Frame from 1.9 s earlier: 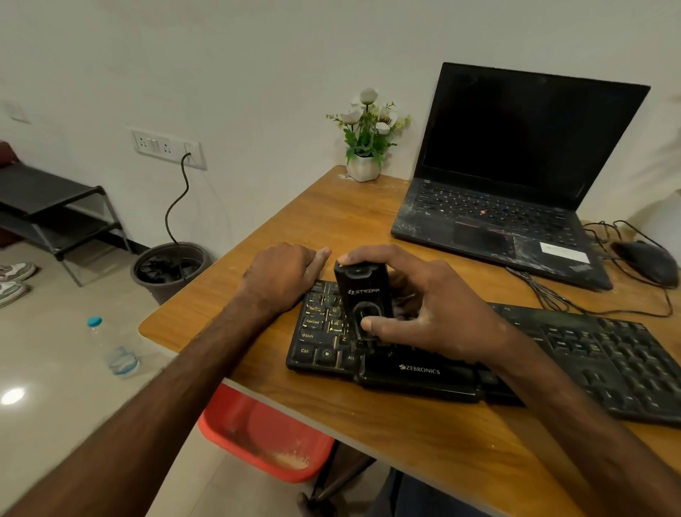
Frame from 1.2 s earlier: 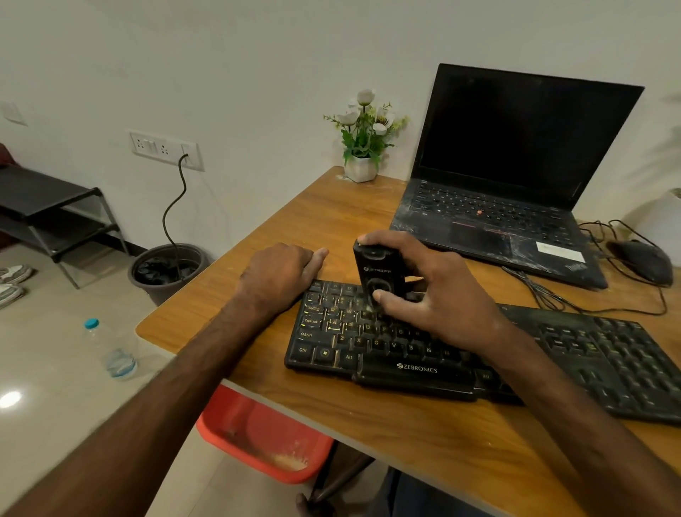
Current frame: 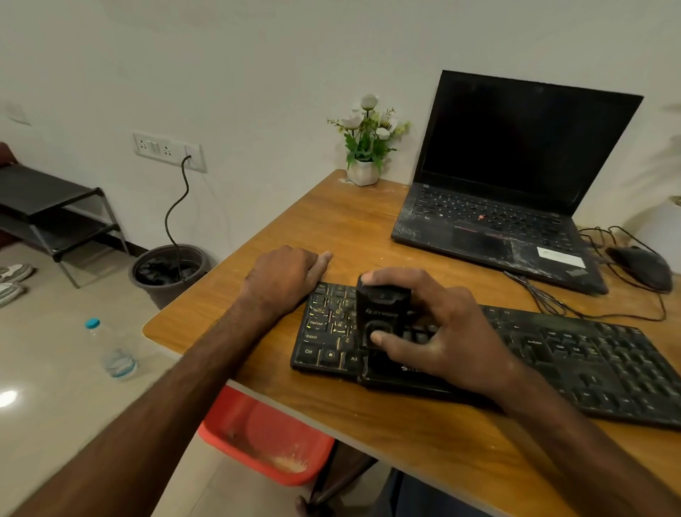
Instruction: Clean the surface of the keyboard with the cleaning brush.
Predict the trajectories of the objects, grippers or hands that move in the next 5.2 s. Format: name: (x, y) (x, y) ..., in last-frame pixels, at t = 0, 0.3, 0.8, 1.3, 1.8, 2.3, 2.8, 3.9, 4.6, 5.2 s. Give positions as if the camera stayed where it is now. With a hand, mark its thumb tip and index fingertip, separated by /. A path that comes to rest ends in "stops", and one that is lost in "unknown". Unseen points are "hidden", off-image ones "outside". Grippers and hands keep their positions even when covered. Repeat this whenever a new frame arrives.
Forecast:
black cleaning brush: (382, 318) (403, 286) (378, 287) (365, 295) (362, 294) (354, 308) (389, 274) (335, 303) (346, 280) (334, 278)
left hand: (331, 251)/(306, 281) (331, 252)/(307, 281) (332, 251)/(307, 282) (331, 251)/(308, 281) (331, 251)/(307, 280) (330, 253)/(307, 279) (327, 250)/(315, 267) (348, 396)/(336, 265) (349, 400)/(336, 259) (341, 393)/(325, 245)
right hand: (377, 332)/(373, 271) (395, 306)/(397, 247) (371, 304)/(372, 247) (358, 308)/(355, 251) (356, 307)/(352, 251) (346, 320)/(345, 261) (381, 286)/(388, 244) (334, 322)/(325, 259) (341, 295)/(334, 236) (329, 293)/(326, 234)

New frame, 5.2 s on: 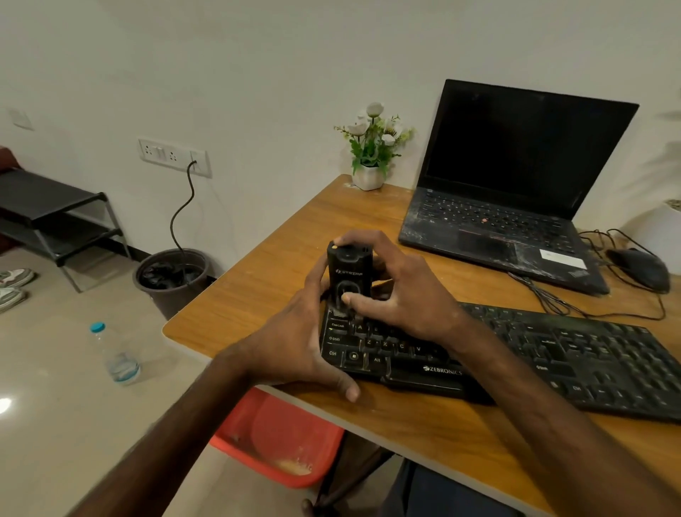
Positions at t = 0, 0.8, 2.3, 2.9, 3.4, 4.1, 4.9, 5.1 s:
black cleaning brush: (350, 279) (351, 287) (366, 320) (357, 268) (384, 285) (454, 324) (538, 346) (538, 355)
black keyboard: (500, 353) (500, 352) (500, 355) (502, 354) (507, 353) (513, 358) stops
left hand: (358, 390)/(339, 247) (357, 385)/(336, 248) (359, 385)/(341, 254) (358, 387)/(338, 251) (363, 389)/(344, 254) (359, 392)/(348, 262) (354, 395)/(350, 268) (355, 394)/(349, 267)
right hand: (345, 294)/(342, 237) (345, 299)/(343, 240) (359, 339)/(354, 275) (349, 283)/(356, 229) (368, 303)/(380, 246) (438, 345)/(458, 285) (514, 366)/(545, 304) (508, 375)/(545, 310)

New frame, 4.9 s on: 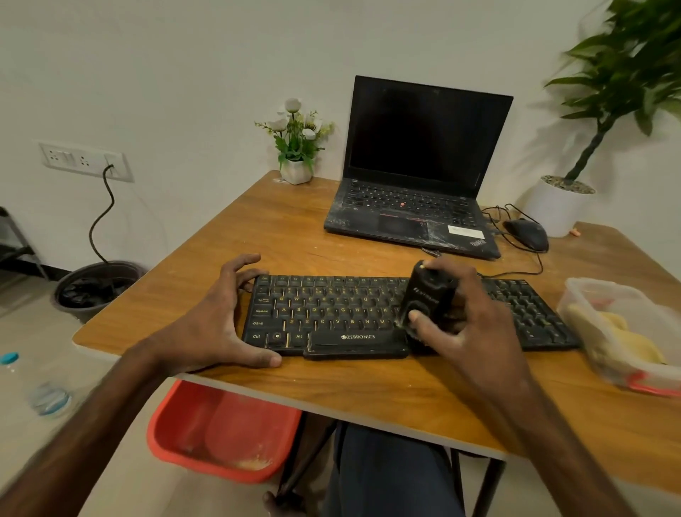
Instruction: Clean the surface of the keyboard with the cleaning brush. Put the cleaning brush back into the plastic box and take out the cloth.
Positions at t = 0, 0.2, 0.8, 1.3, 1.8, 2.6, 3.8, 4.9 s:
black cleaning brush: (426, 301) (422, 307) (394, 299) (378, 277) (288, 256) (403, 254) (424, 304) (591, 378)
left hand: (275, 368)/(267, 254) (276, 367)/(266, 254) (277, 367)/(266, 256) (278, 365)/(265, 254) (279, 364)/(263, 250) (279, 366)/(259, 247) (273, 372)/(263, 254) (549, 433)/(529, 316)
right hand: (411, 321)/(426, 265) (404, 329)/(422, 269) (381, 308)/(412, 259) (361, 282)/(399, 235) (276, 271)/(287, 216) (386, 266)/(411, 218) (405, 321)/(438, 266) (586, 374)/(643, 353)

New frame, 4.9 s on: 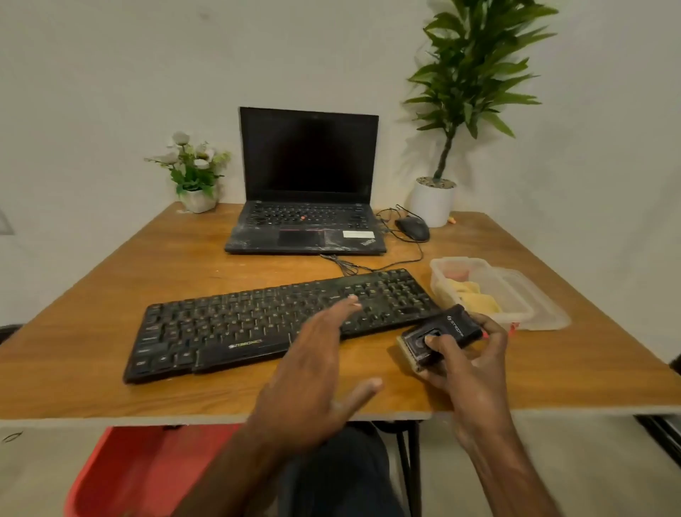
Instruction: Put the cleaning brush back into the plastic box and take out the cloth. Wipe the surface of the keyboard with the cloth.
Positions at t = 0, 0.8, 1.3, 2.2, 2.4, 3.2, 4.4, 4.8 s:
black cleaning brush: (439, 336) (448, 358) stops
black keyboard: (289, 319) (289, 319) (286, 321) (221, 340) stops
yellow cloth: (471, 298) (471, 298) (463, 296) (467, 292) (475, 304) (471, 254) (318, 295) (331, 291)
left hand: (390, 385)/(362, 295) (465, 364)/(444, 306) (402, 334)/(365, 264) (329, 381)/(311, 287) (330, 379)/(310, 285) (320, 331)/(290, 295) (315, 337)/(275, 278) (317, 339)/(273, 278)
right hand: (430, 333)/(467, 307) (508, 311)/(499, 307) (463, 308)/(456, 277) (470, 276)/(459, 264) (469, 275)/(451, 279) (489, 244)/(485, 237) (329, 295)/(302, 291) (346, 293)/(320, 297)

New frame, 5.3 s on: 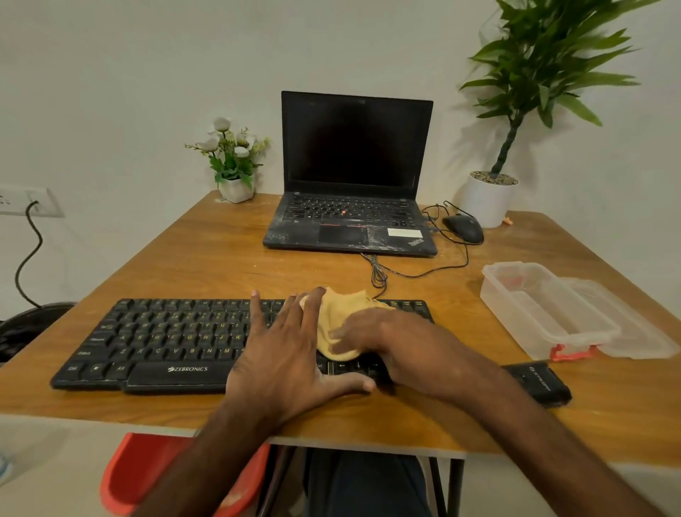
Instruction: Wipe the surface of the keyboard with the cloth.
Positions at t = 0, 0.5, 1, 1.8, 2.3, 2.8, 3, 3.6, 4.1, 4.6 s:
yellow cloth: (347, 319) (358, 338) (366, 334) (365, 335) (360, 317) (359, 312) (374, 298) (395, 295) (411, 279) (403, 326)
right hand: (363, 349)/(327, 336) (372, 381)/(319, 365) (352, 383)/(325, 340) (343, 374)/(319, 332) (347, 352)/(312, 307) (353, 347)/(316, 300) (387, 323)/(354, 287) (423, 329)/(405, 280) (430, 253)/(410, 238) (392, 311)/(415, 288)

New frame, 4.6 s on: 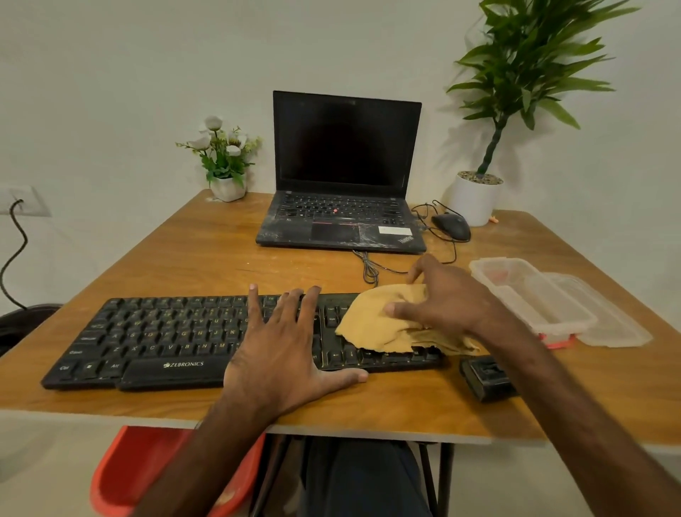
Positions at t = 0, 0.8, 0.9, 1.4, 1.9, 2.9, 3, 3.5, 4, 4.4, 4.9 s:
black keyboard: (249, 338) (241, 338) (239, 339) (235, 343) (232, 346) (232, 345) (231, 347) (231, 347) (219, 347) (214, 347) (213, 343)
yellow cloth: (395, 319) (400, 326) (396, 316) (398, 321) (402, 337) (403, 342) (412, 340) (397, 346) (385, 345) (402, 335) (374, 328)
left hand: (367, 370)/(314, 278) (381, 388)/(348, 282) (382, 390)/(346, 286) (384, 390)/(344, 286) (382, 388)/(342, 285) (367, 392)/(342, 285) (362, 392)/(341, 284) (361, 392)/(343, 285) (345, 397)/(330, 285) (366, 384)/(331, 290) (366, 384)/(331, 288)
right hand: (383, 304)/(405, 282) (405, 373)/(357, 320) (404, 346)/(359, 297) (404, 355)/(361, 308) (385, 379)/(362, 319) (400, 375)/(371, 322) (405, 375)/(384, 308) (377, 391)/(357, 324) (372, 416)/(350, 345) (406, 364)/(388, 301) (403, 330)/(377, 299)

